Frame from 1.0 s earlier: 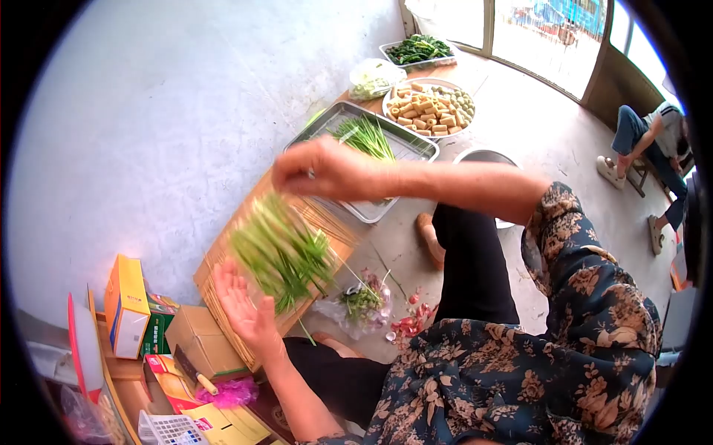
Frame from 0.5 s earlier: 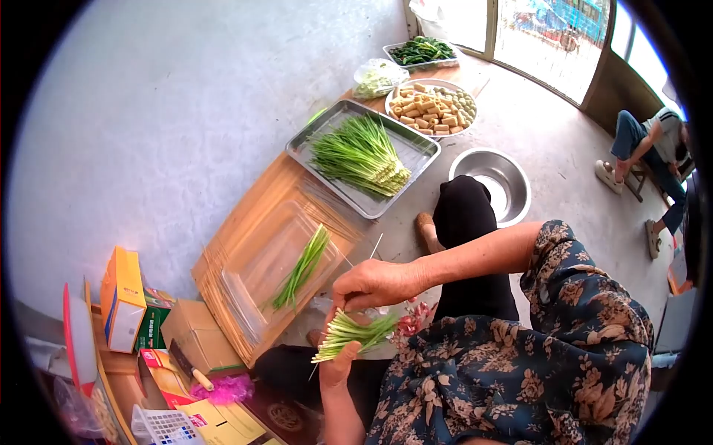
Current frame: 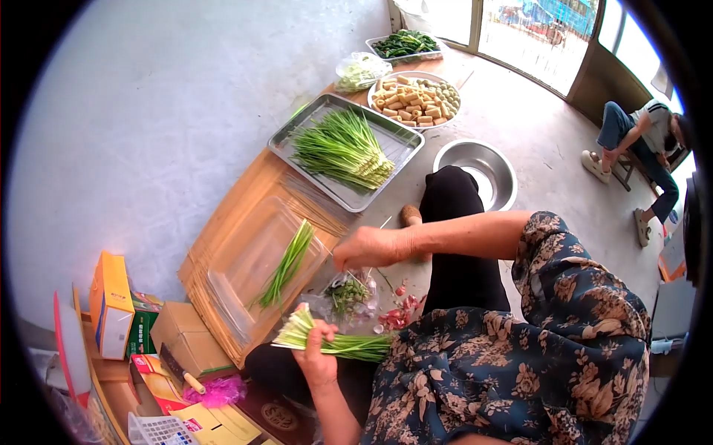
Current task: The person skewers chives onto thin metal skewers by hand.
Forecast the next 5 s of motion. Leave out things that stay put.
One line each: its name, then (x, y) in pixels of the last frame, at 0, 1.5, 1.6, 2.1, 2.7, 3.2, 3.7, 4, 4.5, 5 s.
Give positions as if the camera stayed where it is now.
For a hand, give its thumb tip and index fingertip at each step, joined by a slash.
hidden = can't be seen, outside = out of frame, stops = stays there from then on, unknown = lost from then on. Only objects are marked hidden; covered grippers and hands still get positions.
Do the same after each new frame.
large bunch of chives: (332, 342) (250, 279) stops
small bunch of chives: (287, 264) (287, 264) (287, 264) (288, 260) (338, 315) (336, 312) (349, 286) (349, 250) stops
thin metal skewer: (356, 254) (325, 254) (324, 252) (319, 261) (336, 279) (324, 282) (339, 266) (342, 250) (335, 241) (331, 238)
left hand: (315, 328)/(301, 307) (278, 255)/(264, 231) (276, 254)/(263, 233) (296, 256)/(286, 238) (311, 293)/(319, 279) (312, 290)/(322, 285) (330, 280)/(331, 267) (278, 263)/(279, 260) (294, 260)/(286, 251) (250, 244)/(249, 239)
right hand: (348, 271)/(346, 269) (329, 264)/(331, 267) (331, 260)/(329, 263) (341, 269)/(339, 276) (353, 279)/(354, 277) (334, 279)/(335, 277) (351, 264)/(353, 263) (364, 248)/(368, 250) (360, 242)/(362, 245) (352, 242)/(355, 244)

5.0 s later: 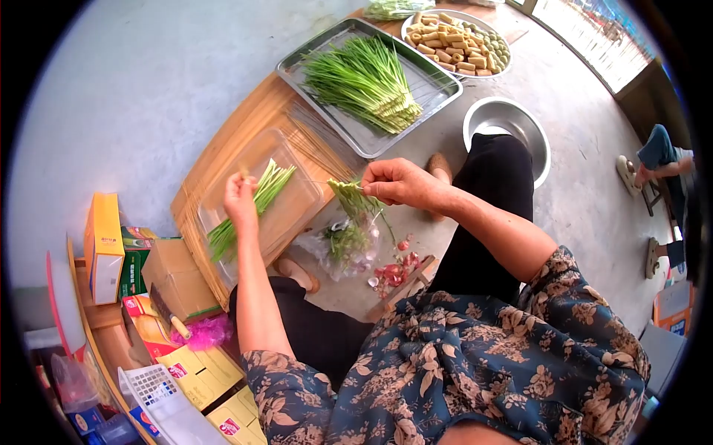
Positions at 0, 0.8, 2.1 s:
small bunch of chives: (358, 204) (338, 235) (336, 235)
thin metal skewer: (339, 184) (325, 221) (324, 222)
few loose chive stalks: (244, 184) (297, 262) hidden
left hand: (245, 179)/(245, 173) (270, 227)/(269, 219) unknown
right hand: (364, 191)/(367, 194) (349, 230)/(353, 230) (344, 228)/(348, 227)

